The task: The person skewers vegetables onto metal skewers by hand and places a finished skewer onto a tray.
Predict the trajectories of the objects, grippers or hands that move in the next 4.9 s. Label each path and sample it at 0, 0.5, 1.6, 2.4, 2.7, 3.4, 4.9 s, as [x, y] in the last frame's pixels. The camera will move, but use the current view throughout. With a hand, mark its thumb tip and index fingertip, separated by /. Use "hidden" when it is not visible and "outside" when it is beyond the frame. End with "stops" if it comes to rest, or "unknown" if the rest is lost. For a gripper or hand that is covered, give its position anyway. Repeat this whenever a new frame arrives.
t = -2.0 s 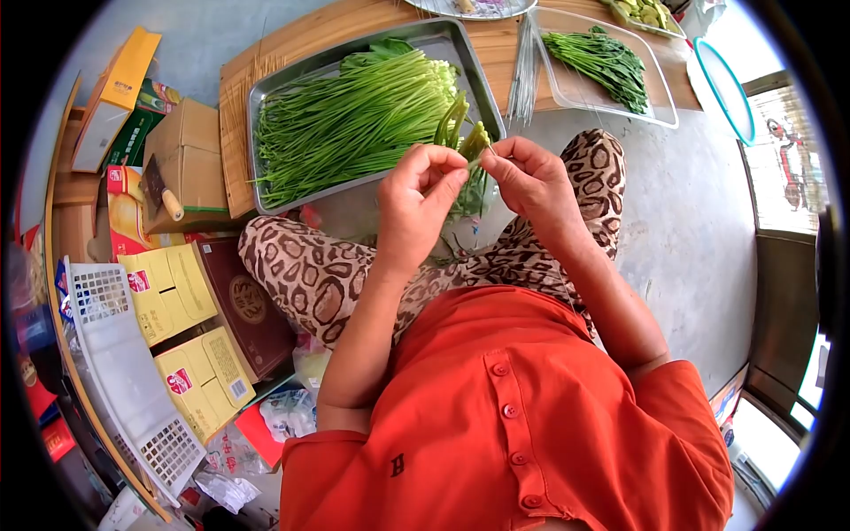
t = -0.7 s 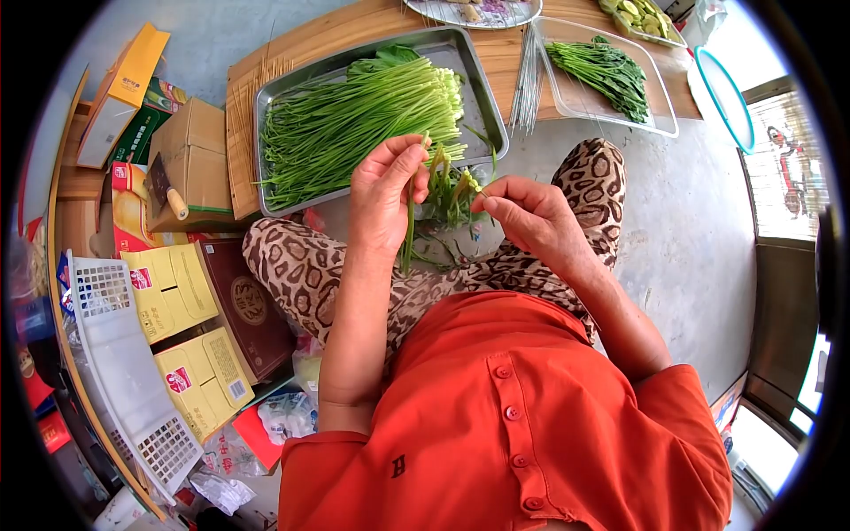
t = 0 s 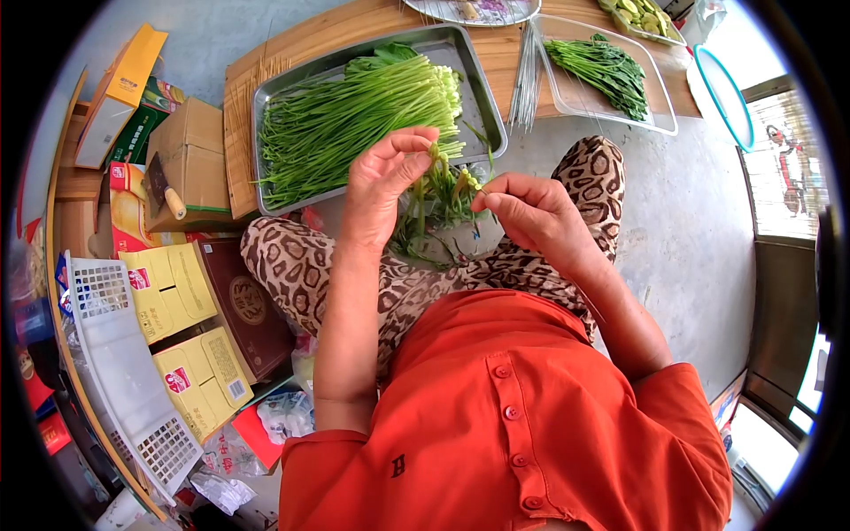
metal skewer with garlic chives: [456, 183] [460, 182] [486, 194] [523, 208] [520, 209] [512, 210] [474, 179]
left hand: [424, 151]/[430, 140] [438, 157]/[456, 160] [440, 162]/[448, 149] [411, 107]/[405, 87] [408, 105]/[404, 86] [393, 97]/[392, 87] [420, 137]/[427, 128]
right hand: [491, 196]/[479, 211] [502, 194]/[490, 209] [523, 207]/[515, 224] [557, 223]/[547, 239] [552, 224]/[541, 240] [544, 222]/[534, 239] [514, 194]/[502, 212]

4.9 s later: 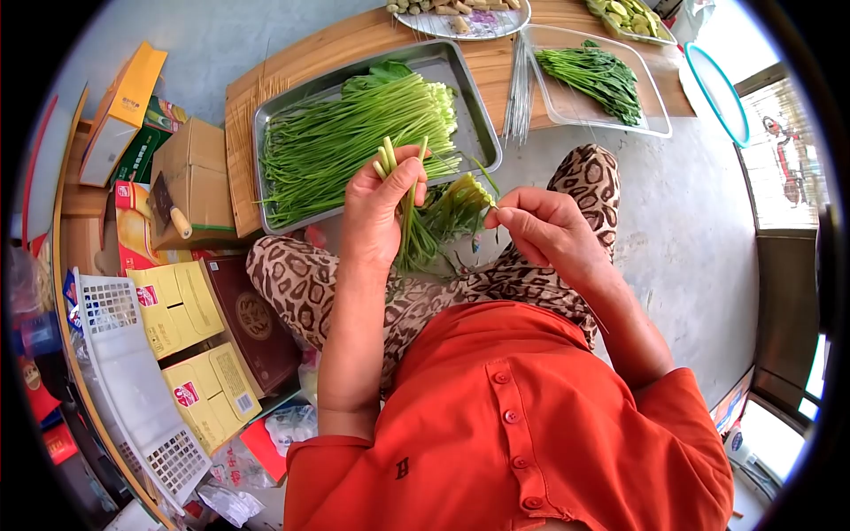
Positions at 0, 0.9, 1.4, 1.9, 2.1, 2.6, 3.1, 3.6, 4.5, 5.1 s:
metal skewer with garlic chives: [465, 198] [466, 202] [464, 203] [464, 202] [469, 194] [478, 144] [480, 161] [469, 203] [467, 201] [464, 198]
small bunch of garlic chives: [405, 202] [409, 201] [407, 204] [414, 211] [425, 207] [460, 197] [429, 195] [403, 176] [404, 177] [414, 182]
left hand: [412, 159]/[419, 150] [411, 157]/[422, 150] [411, 161]/[420, 153] [430, 175]/[435, 166] [447, 174]/[452, 166] [489, 194]/[478, 190] [452, 175]/[454, 163] [427, 161]/[428, 156] [429, 164]/[426, 163] [435, 171]/[427, 160]
right hand: [503, 211]/[493, 228] [502, 216]/[492, 233] [503, 220]/[492, 237] [501, 219]/[491, 236] [501, 208]/[492, 225] [500, 177]/[495, 174] [507, 177]/[496, 187] [507, 224]/[493, 236] [505, 222]/[492, 235] [502, 219]/[489, 231]

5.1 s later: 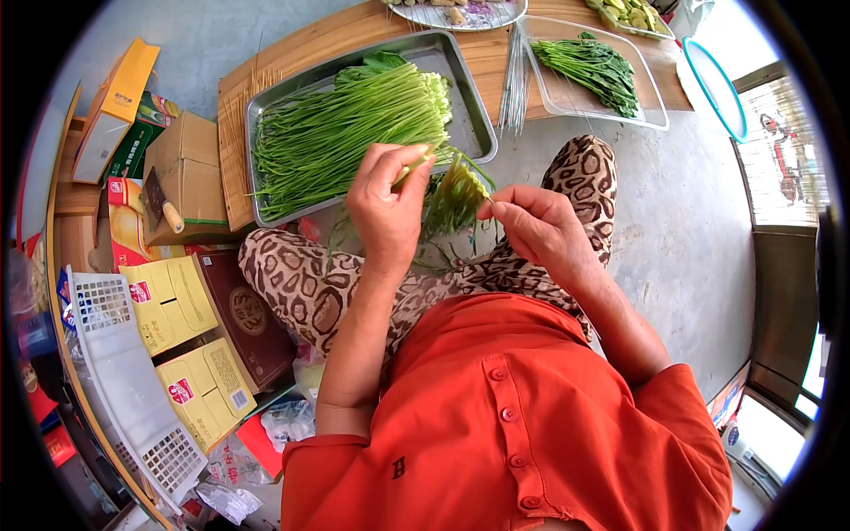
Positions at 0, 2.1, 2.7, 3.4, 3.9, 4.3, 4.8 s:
metal skewer with garlic chives: [460, 186] [448, 190] [446, 191] [444, 193] [444, 181] [452, 184] [443, 196]
small bunch of garlic chives: [408, 170] [398, 199] [396, 199] [394, 204] [398, 194] [389, 199] [394, 206]
left hand: [429, 158]/[421, 148] [398, 150]/[411, 145] [397, 151]/[410, 147] [401, 156]/[410, 151] [411, 158]/[413, 147] [383, 151]/[405, 136] [390, 155]/[400, 149]
right hand: [498, 207]/[485, 220] [485, 208]/[475, 221] [485, 208]/[474, 223] [483, 209]/[475, 224] [488, 195]/[475, 211] [491, 197]/[477, 212] [477, 212]/[469, 226]

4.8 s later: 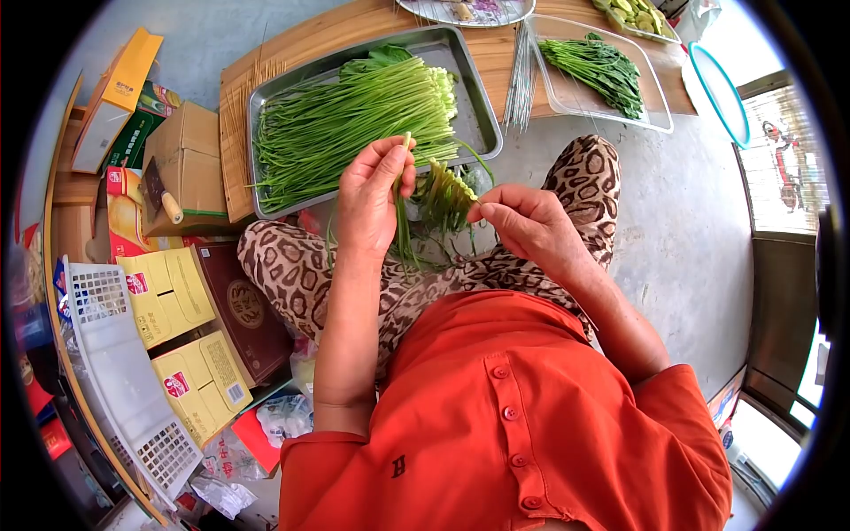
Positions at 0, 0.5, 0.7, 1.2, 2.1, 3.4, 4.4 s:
metal skewer with garlic chives: [450, 190] [449, 189] [449, 189] [446, 194] [452, 201] [461, 210] [493, 165]
left hand: [397, 147]/[407, 142] [399, 148]/[408, 141] [402, 149]/[410, 140] [399, 157]/[401, 153] [419, 169]/[422, 151] [471, 210]/[481, 203] [419, 125]/[414, 113]
right hand: [485, 207]/[475, 221] [486, 204]/[474, 221] [484, 205]/[474, 221] [487, 211]/[477, 228] [506, 210]/[488, 233] [518, 210]/[509, 233] [526, 169]/[518, 186]

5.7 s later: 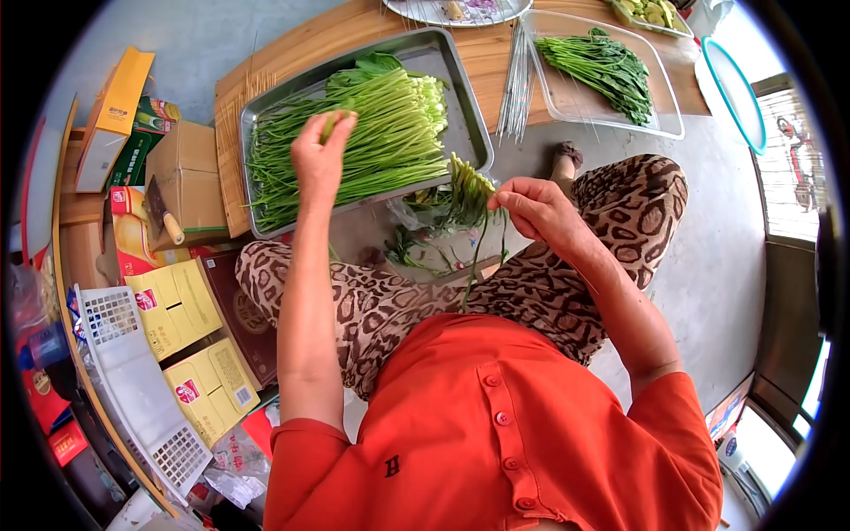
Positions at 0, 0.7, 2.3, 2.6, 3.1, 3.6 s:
metal skewer with garlic chives: [469, 187] [473, 188] [416, 212] [416, 208] [416, 201] [427, 201]
small bunch of garlic chives: [332, 127] [313, 209] [359, 221] [356, 223] [367, 224] [370, 219]
left hand: [349, 120]/[344, 114] [306, 147]/[296, 118] [363, 172]/[358, 161] [367, 175]/[359, 168] [390, 182]/[390, 176] [360, 194]/[361, 179]
right hand: [502, 193]/[495, 211] [517, 199]/[506, 215] [464, 231]/[452, 250] unknown

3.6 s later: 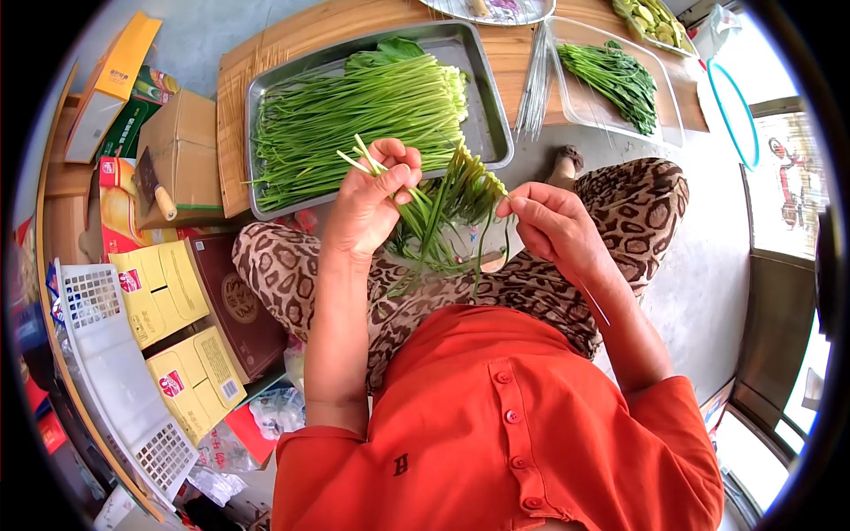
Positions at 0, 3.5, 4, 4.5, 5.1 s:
metal skewer with garlic chives: [471, 183] [444, 206] [445, 206] [446, 206] [450, 197]
small bunch of garlic chives: [412, 196] [385, 184] [386, 185] [387, 186] [400, 186]
left hand: [405, 168]/[403, 154] [392, 156]/[406, 145] [400, 158]/[411, 146] [399, 158]/[413, 150] [422, 171]/[429, 153]
right hand: [517, 200]/[503, 217] [495, 226]/[482, 245] [496, 225]/[483, 243] [495, 225]/[482, 245] [499, 215]/[487, 236]

